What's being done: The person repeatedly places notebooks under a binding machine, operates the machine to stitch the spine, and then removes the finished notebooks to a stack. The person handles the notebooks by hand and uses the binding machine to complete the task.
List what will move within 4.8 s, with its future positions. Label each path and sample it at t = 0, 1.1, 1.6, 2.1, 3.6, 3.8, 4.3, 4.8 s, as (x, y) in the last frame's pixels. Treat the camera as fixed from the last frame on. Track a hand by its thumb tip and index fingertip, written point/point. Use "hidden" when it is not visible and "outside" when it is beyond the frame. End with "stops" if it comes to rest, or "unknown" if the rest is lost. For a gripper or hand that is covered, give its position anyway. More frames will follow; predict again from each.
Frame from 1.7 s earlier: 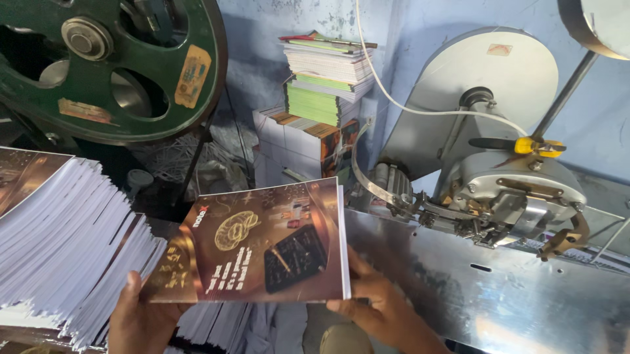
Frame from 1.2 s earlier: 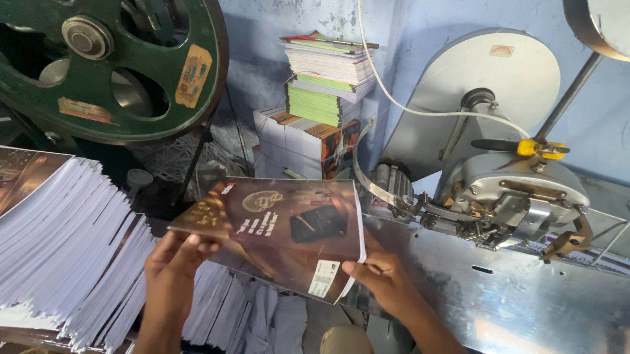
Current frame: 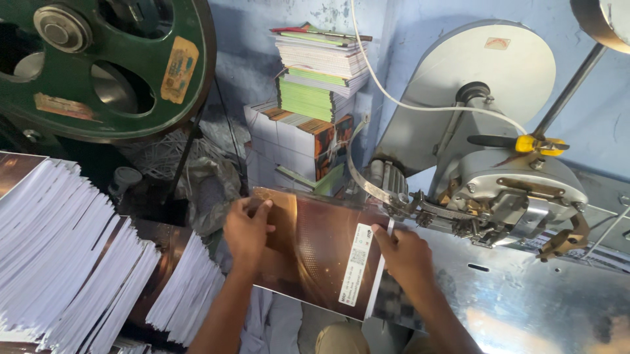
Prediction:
brown notebook with brain cover: (317, 251) (365, 264) (392, 276) (414, 280) (424, 275) (426, 276) (436, 280) (453, 284)
left hand: (269, 202)/(259, 201) (323, 211)/(304, 218) (345, 217)/(326, 223) (366, 221)/(347, 228) (376, 223)/(356, 229) (376, 226)/(354, 219) (380, 238)/(383, 221) (395, 245)/(399, 228)
right hand: (375, 229)/(384, 250) (431, 239)/(448, 263) (458, 247)/(475, 271) (483, 252)/(497, 279) (494, 263)/(506, 239) (494, 262)/(507, 238) (504, 263)/(518, 239) (512, 265)/(516, 237)

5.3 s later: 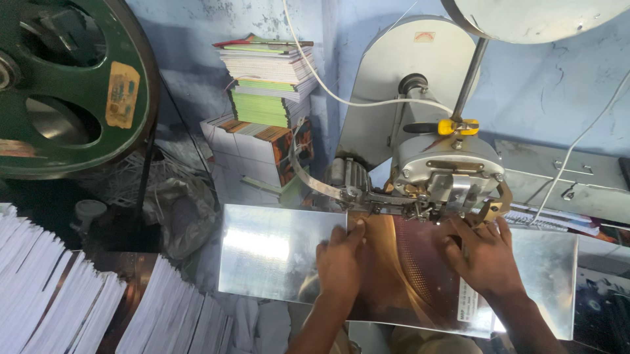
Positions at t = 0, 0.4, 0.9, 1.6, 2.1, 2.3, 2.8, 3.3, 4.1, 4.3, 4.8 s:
brown notebook with brain cover: (420, 272) (433, 272) (436, 273) (441, 273) (462, 276) (469, 277) (480, 278) (482, 279) (486, 279) stops
left hand: (359, 242)/(363, 225) (369, 243)/(372, 224) (374, 243)/(376, 225) (382, 246)/(384, 225) (400, 247)/(403, 226) (407, 250)/(409, 228) (418, 252)/(419, 229) (420, 252)/(421, 229) (421, 255)/(423, 231) (421, 261)/(424, 236) (426, 267)/(429, 239)
right hand: (448, 244)/(454, 214) (447, 245)/(450, 217) (451, 246)/(453, 215) (449, 246)/(454, 213) (445, 244)/(449, 216) (447, 245)/(449, 219) (453, 244)/(457, 216) (456, 246)/(457, 217) (458, 245)/(460, 218) (460, 244)/(463, 217) (475, 250)/(475, 227)

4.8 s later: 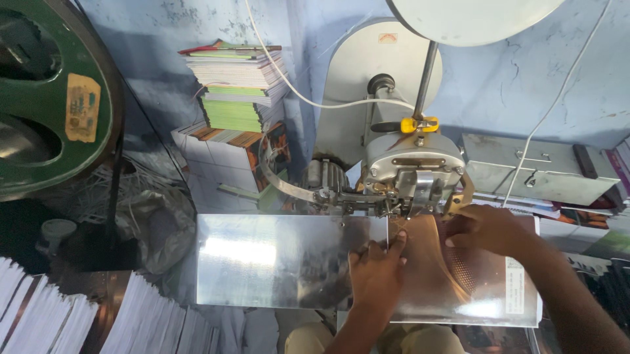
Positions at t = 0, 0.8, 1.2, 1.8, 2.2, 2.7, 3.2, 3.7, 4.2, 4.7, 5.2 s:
brown notebook with brain cover: (463, 269) (477, 273) (483, 274) (505, 274) (520, 272) (539, 255) (603, 213) (604, 208) (561, 234) (572, 255) (568, 255)
left hand: (402, 262)/(403, 234) (414, 272)/(407, 237) (416, 277)/(405, 236) (416, 279)/(404, 239) (417, 281)/(405, 240) (414, 281)/(405, 241) (414, 280)/(404, 242) (413, 279)/(405, 241) (414, 280)/(406, 242) (416, 280)/(406, 242) (438, 283)/(417, 245)
right hand: (448, 242)/(448, 219) (489, 256)/(480, 211) (495, 257)/(488, 213) (517, 245)/(516, 221) (538, 240)/(540, 218) (571, 230)/(578, 221) outside outside (579, 252)/(571, 235) (533, 264)/(515, 226) (513, 261)/(506, 228)

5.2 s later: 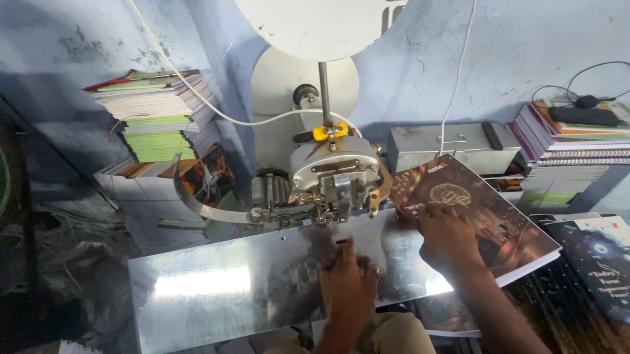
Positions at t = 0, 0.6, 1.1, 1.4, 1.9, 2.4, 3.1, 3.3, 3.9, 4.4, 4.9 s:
brown notebook with brain cover: (472, 221) (468, 221) (461, 222) (459, 230) (458, 232) (457, 230) (458, 231) (459, 232) (476, 233) (516, 233) (556, 243)
left hand: (373, 272)/(351, 240) (412, 241)/(426, 242) (417, 235)/(433, 246) (411, 240)/(422, 251) (417, 236)/(421, 247) (417, 235)/(420, 248) (417, 235)/(421, 249) (415, 236)/(420, 249) (413, 229)/(422, 254) (412, 243)/(418, 249) (413, 242)/(420, 250)
right hand: (432, 236)/(423, 207) (423, 241)/(421, 214) (419, 256)/(420, 219) (413, 247)/(417, 214) (414, 266)/(429, 231) (451, 272)/(460, 247) (490, 284)/(493, 292) (494, 288)/(476, 286) (512, 294)/(503, 288) (554, 299)/(544, 293) (591, 314)/(590, 306)

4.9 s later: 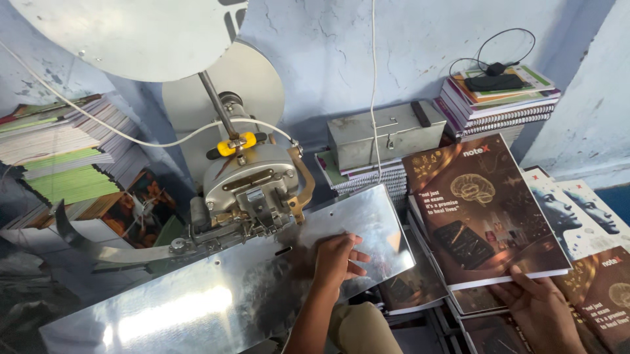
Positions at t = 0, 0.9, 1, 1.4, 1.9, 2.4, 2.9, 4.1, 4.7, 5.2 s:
brown notebook with brain cover: (482, 209) (455, 265) (450, 270) (420, 285) (409, 281) (407, 273) (409, 272) (395, 290) stops
right hand: (519, 269)/(517, 262) (479, 301)/(473, 299) (473, 300)/(467, 301) (442, 309)/(437, 311) (425, 292)/(418, 294) (404, 297)/(412, 301) (406, 296)/(407, 292) (430, 206)/(420, 201) (375, 205)/(371, 191) (348, 213)/(347, 198)

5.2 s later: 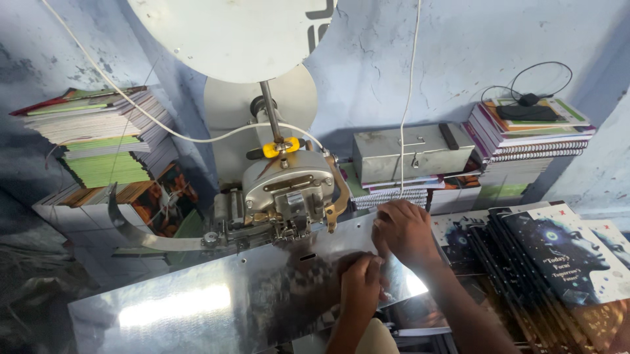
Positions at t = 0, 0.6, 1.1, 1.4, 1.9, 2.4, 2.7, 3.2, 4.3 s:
left hand: (378, 262)/(385, 264) (305, 281)/(300, 280) (256, 287)/(239, 282) (238, 298)/(202, 285) (218, 309)/(197, 286) (204, 315)/(192, 288) (196, 326)/(184, 292) (189, 332)/(181, 300) outside/(108, 332)
right hand: (380, 226)/(380, 212) (376, 225)/(380, 209) (376, 225)/(379, 208) (377, 225)/(380, 208) (371, 241)/(374, 214) (311, 281)/(307, 258) (275, 295)/(259, 274) (216, 298)/(198, 278) (207, 290)/(201, 254)

